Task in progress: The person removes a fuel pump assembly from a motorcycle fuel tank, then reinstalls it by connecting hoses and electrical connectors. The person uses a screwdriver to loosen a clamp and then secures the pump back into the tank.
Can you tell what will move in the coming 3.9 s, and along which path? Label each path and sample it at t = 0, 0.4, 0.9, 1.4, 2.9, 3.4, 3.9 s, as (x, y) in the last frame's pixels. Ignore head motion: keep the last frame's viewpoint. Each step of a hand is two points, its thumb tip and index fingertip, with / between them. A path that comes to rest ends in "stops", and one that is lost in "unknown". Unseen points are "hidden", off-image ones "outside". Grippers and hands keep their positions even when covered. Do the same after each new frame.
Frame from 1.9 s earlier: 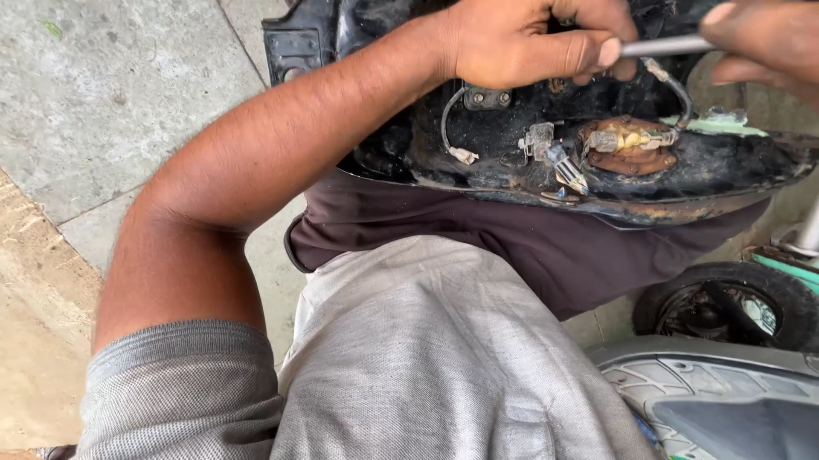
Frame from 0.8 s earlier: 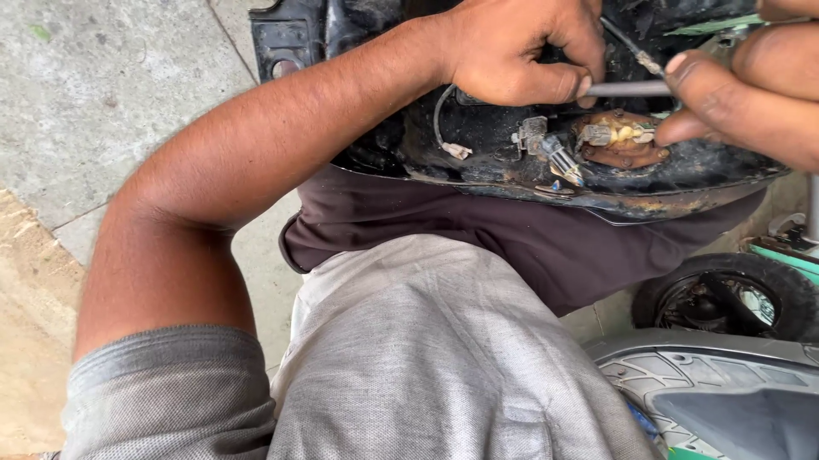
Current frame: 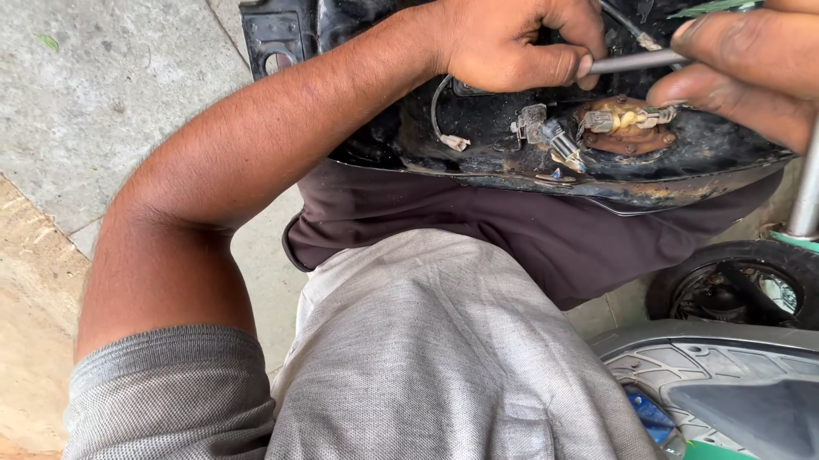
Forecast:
metal T-handle socket wrench: (655, 59) (631, 65) (631, 69) (659, 43) (644, 26) (609, 7) (626, 59)
left hand: (573, 69)/(588, 79) (561, 74)/(577, 77) (560, 75)/(582, 78) (587, 68)/(598, 57) (539, 64)/(549, 68) (556, 59)/(561, 59) (566, 109)/(544, 85)
right hand: (668, 98)/(675, 54) (649, 105)/(690, 55) (649, 105)/(690, 65) (673, 83)/(688, 67) unknown

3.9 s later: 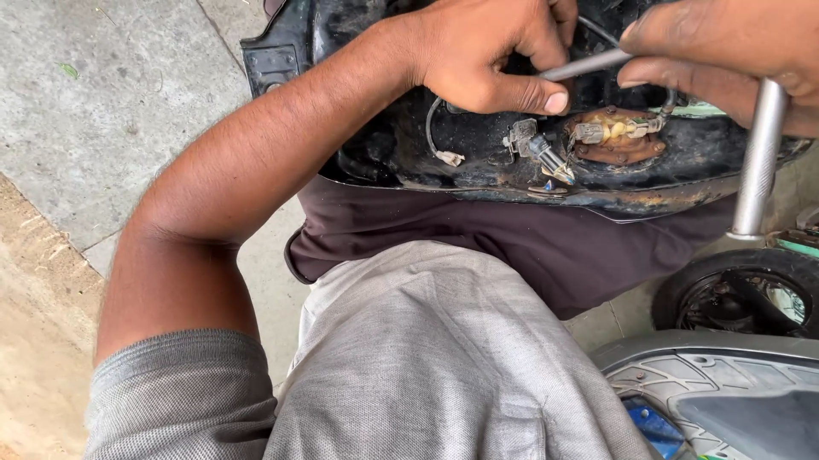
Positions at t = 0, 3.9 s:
black motorcycle fuel tank: (537, 102) (540, 122)
left hand: (553, 109)/(533, 87) outside
right hand: (634, 97)/(625, 53) (781, 263)/(765, 251)

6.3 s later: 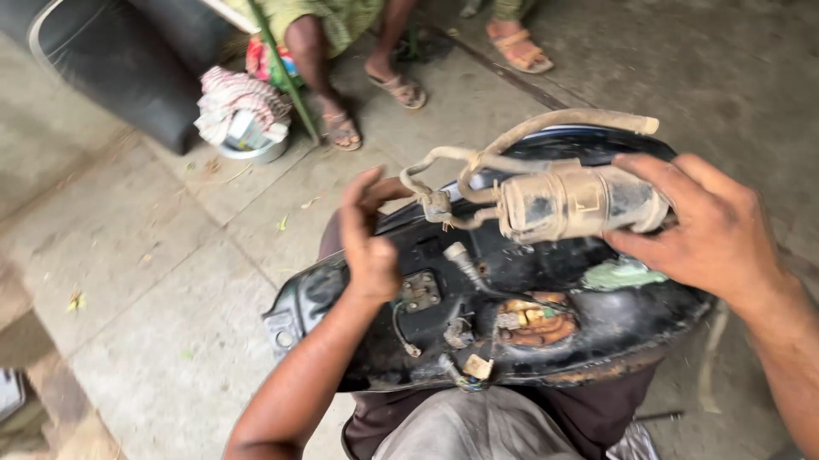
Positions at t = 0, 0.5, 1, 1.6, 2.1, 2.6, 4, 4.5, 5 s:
dusty cylindrical fuel pump assembly with hoses: (576, 202) (527, 233) (514, 227) (508, 229) (446, 200) (442, 216) (473, 283) (468, 271) (462, 275)
left hand: (376, 240)/(364, 170) (405, 225)/(383, 166) (396, 246)/(358, 177) (406, 218)/(371, 168) (333, 192)/(327, 156) (374, 207)/(311, 159) (411, 206)/(376, 162) (404, 201)/(371, 157) (397, 207)/(375, 162)
right hand: (614, 234)/(623, 163) (562, 271)/(558, 200) (554, 252)/(557, 190) (554, 260)/(542, 206) (598, 260)/(547, 165) (581, 283)/(606, 199) (497, 317)/(519, 251) (449, 335)/(473, 240) (442, 344)/(460, 250)

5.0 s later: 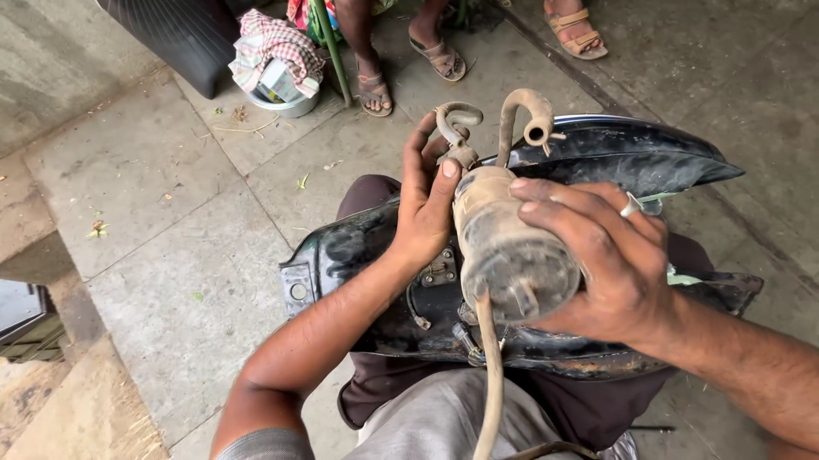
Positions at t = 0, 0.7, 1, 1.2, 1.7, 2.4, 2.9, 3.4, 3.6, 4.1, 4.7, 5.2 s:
black motorcycle fuel tank: (518, 256) (518, 256) (518, 256) (518, 256) (535, 250) (535, 254) (524, 259) stops
dusty cylindrical fuel pump assembly with hoses: (509, 240) (561, 181) (537, 201) (550, 197) (557, 167) (545, 166) (432, 138) (390, 138) (340, 123) (407, 140) outside (481, 178)
left hand: (450, 165)/(431, 118) (452, 178)/(421, 127) (501, 201)/(467, 146) (498, 203)/(477, 144) (497, 189)/(486, 128) (490, 185)/(461, 125) (461, 166)/(401, 111) (428, 162)/(362, 120) (386, 168)/(364, 127) (406, 233)/(441, 155) (342, 128)/(360, 121) (437, 220)/(415, 151)
right hand: (484, 301)/(531, 204) (554, 257)/(627, 166) (546, 256)/(605, 166) (569, 255)/(618, 155) (609, 297)/(603, 259) (781, 308)/(761, 297) outside unknown

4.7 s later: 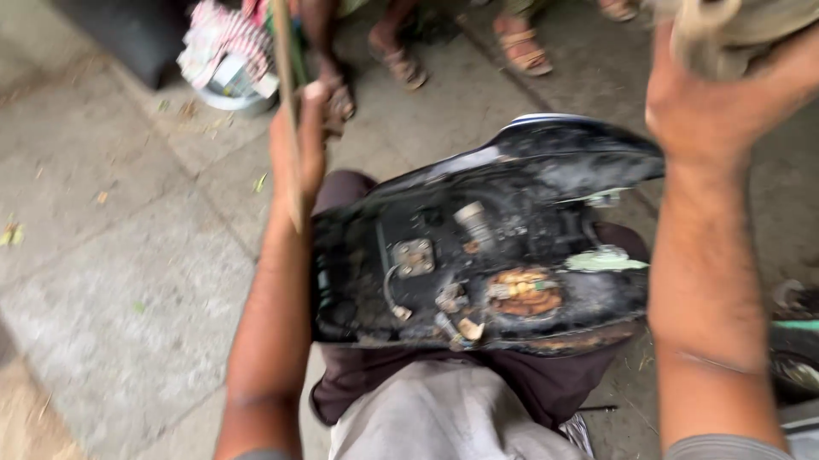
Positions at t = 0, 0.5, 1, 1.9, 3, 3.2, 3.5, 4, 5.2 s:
dusty cylindrical fuel pump assembly with hoses: (742, 28) (458, 128) (449, 162) (449, 135) (421, 120) (434, 121) (433, 125) (429, 142) (445, 131)
left hand: (313, 90)/(329, 88) (412, 179)/(387, 116) (427, 205)/(412, 118) (435, 181)/(398, 110) (408, 167)/(377, 83) (415, 171)/(382, 86) (415, 173)/(386, 86) (417, 186)/(394, 101) (413, 162)/(389, 106)
right hand: (618, 79)/outside (470, 162)/(501, 78) (481, 217)/(472, 116) (500, 270)/(507, 237) (579, 178)/(558, 167) (579, 173)/(557, 161) (599, 157)/(581, 162) (538, 199)/(548, 185) (498, 235)/(507, 209)

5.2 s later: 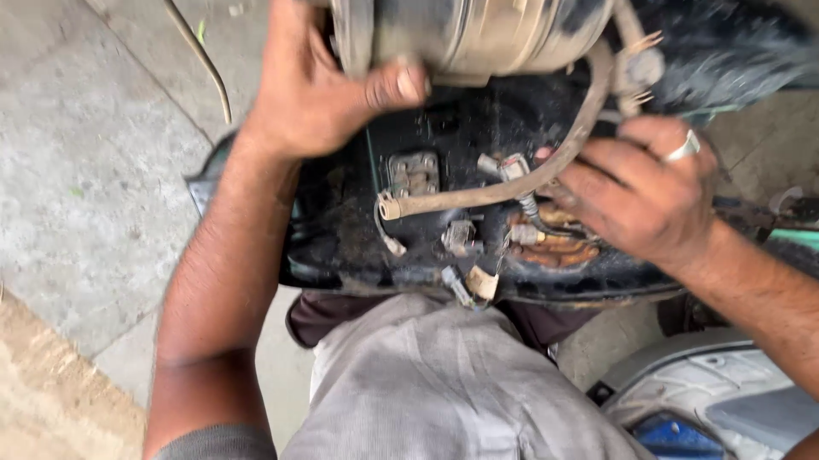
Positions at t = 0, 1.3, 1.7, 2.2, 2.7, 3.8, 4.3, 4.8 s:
dusty cylindrical fuel pump assembly with hoses: (473, 28) outside (446, 29) (465, 33) (457, 33) (534, 44) (502, 41) (537, 45)
left hand: (420, 93)/outside (407, 3)/outside (410, 100)/outside (455, 119)/outside (443, 113)/outside (463, 125)/(390, 23) (456, 91)/(419, 37) unknown
right hand: (535, 193)/(556, 161) (643, 231)/(636, 180) (592, 205)/(606, 174) (566, 208)/(557, 170) (591, 184)/(614, 155) (606, 215)/(613, 167) (577, 147)/(549, 127) (570, 183)/(563, 154)

